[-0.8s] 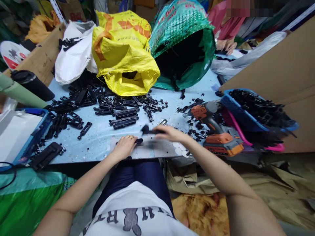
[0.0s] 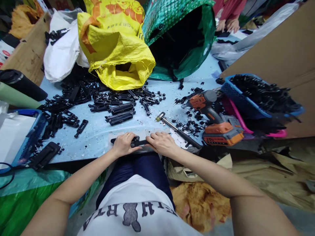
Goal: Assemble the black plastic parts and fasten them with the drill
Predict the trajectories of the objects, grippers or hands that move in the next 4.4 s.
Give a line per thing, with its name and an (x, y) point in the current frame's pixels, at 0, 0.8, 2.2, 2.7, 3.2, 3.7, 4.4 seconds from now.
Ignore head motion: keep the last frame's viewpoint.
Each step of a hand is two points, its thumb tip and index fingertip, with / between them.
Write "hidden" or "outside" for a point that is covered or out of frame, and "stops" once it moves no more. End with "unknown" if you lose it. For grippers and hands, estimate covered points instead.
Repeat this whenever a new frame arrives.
flat black plastic base plate: (125, 140) (138, 138) (134, 136) (135, 137) (137, 137) (135, 139) (129, 140)
short black plastic link: hidden (129, 148) (127, 144) (128, 144) (126, 137) (125, 139) (124, 140)
long black plastic arm: (145, 142) (157, 142) (155, 141) (155, 141) (155, 141) (155, 141) (158, 143)
left hand: (141, 147)/(136, 138) (154, 105)/(156, 103) (116, 135)/(120, 138) (123, 136)/(127, 134) (146, 147)/(143, 136) (143, 149)/(142, 141) (127, 145)/(125, 148)
right hand: (146, 145)/(149, 141) (174, 111)/(173, 108) (148, 139)/(147, 138) (147, 139)/(143, 137) (148, 145)/(146, 136) (145, 142)/(140, 133) (124, 143)/(118, 137)

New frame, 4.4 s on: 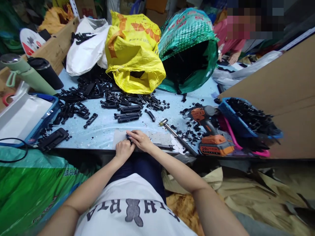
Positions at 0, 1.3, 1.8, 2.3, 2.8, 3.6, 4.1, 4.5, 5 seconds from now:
flat black plastic base plate: (134, 138) (143, 139) (149, 172) (131, 122) (126, 120) stops
flat black plastic base plate: hidden hidden hidden hidden (102, 86) (137, 131) (143, 136) (144, 133) (138, 135)
short black plastic link: (91, 120) (91, 120) (91, 120) (91, 120) (96, 121) (107, 123) (134, 129) (139, 128) (132, 139)
long black plastic arm: (160, 146) (153, 146) (160, 176) hidden hidden hidden hidden hidden hidden
left hand: (133, 143)/(130, 145) (144, 143)/(140, 138) (136, 177)/(151, 157) (132, 127)/(134, 121) (104, 114)/(100, 109) (109, 124)/(108, 120) (135, 132)/(136, 124) (136, 132)/(139, 125) (130, 133)/(125, 124)
right hand: (131, 138)/(126, 132) (154, 149)/(162, 148) (142, 146)/(130, 141) (129, 102)/(130, 96) (104, 83)/(107, 82) (138, 133)/(133, 126) (143, 126)/(139, 121) (141, 131)/(138, 122) (147, 115)/(145, 109)

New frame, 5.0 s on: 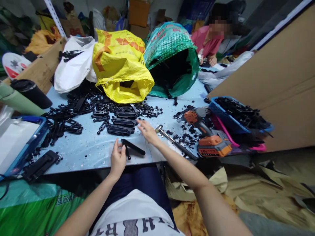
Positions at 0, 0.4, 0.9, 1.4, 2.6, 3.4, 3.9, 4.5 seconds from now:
flat black plastic base plate: (133, 147) (132, 148) (129, 149) (126, 150) (128, 148) (133, 149) (134, 150) (147, 187)
long black plastic arm: (175, 98) (172, 95) (167, 108) (144, 157) (158, 154) (150, 155) (149, 156) (161, 190)
left hand: (124, 146)/(117, 137) (120, 153)/(118, 143) (136, 150)/(141, 146) (141, 155)/(139, 147) (171, 130)/(170, 131) (124, 145)/(122, 147) (139, 155)/(137, 148) (140, 163)/(141, 156)
right hand: (139, 125)/(137, 119) (171, 100)/(174, 98) (167, 113)/(170, 109) (146, 161)/(149, 157) (171, 142)/(170, 140) (148, 147)/(147, 148) (148, 157)/(148, 149) (123, 161)/(120, 159)

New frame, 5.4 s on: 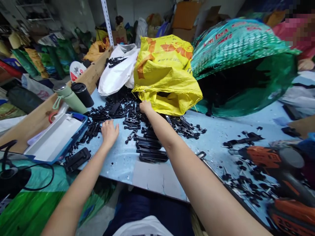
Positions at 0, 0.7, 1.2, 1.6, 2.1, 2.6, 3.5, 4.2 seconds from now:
flat black plastic base plate: hidden (166, 148) (175, 178) (179, 176) (169, 183) (157, 173) (155, 171) (153, 176)
short black plastic link: hidden (105, 133) (165, 170) (173, 173) (159, 176) hidden hidden hidden
long black plastic arm: (244, 140) (244, 140) (244, 140) (244, 140) (244, 140) (239, 138) (189, 169) (176, 191)
left hand: (118, 125)/(114, 120) (109, 137)/(111, 136) (168, 176)/(170, 167) (173, 181)/(175, 168) (163, 179)/(162, 163) (156, 175)/(164, 169) (168, 181)/(171, 174) (177, 203)/(170, 184)
right hand: (141, 108)/(140, 107) (163, 144)/(158, 140) (178, 171)/(170, 160) (181, 184)/(176, 166) (186, 166)/(183, 152) (215, 139)/(217, 138) (197, 182)/(197, 173) (187, 204)/(188, 194)

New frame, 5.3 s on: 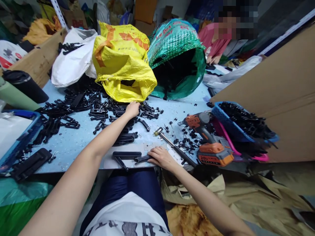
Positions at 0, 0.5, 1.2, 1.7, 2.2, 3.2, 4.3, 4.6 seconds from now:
flat black plastic base plate: (127, 155) (127, 155) (127, 154) (127, 154) (127, 154) (124, 153) (144, 189) (118, 148)
long black plastic arm: (147, 158) (151, 157) (146, 158) (151, 156) (152, 155) (154, 157) (153, 187) hidden
left hand: (138, 108)/(140, 106) (146, 106)/(147, 105) (111, 153)/(115, 148) (112, 155)/(117, 149) (110, 155)/(119, 148) unknown
right hand: (148, 161)/(148, 155) (172, 121)/(171, 121) (141, 151)/(143, 150) (140, 159)/(138, 155) (142, 163)/(139, 154) (115, 161)/(112, 153) (130, 159)/(128, 149) (184, 138)/(191, 130)

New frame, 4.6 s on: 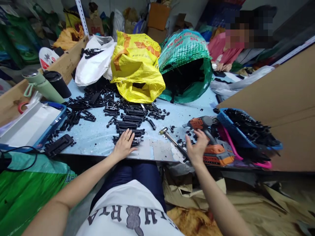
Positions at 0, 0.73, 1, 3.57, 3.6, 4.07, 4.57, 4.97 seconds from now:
orange and grey cordless drill: (211, 138) (209, 139) (200, 129) hidden hidden (161, 107) (159, 112) (158, 117)
left hand: (139, 145)/(134, 132) (143, 120)/(137, 113) (145, 125)/(137, 116) (139, 141)/(134, 130) (138, 141)/(133, 129) (136, 122)/(136, 116) (135, 122)/(136, 116) (137, 132)/(136, 124)
right hand: (188, 135)/(195, 129) (192, 130)/(196, 133) (180, 121)/(177, 116) unknown

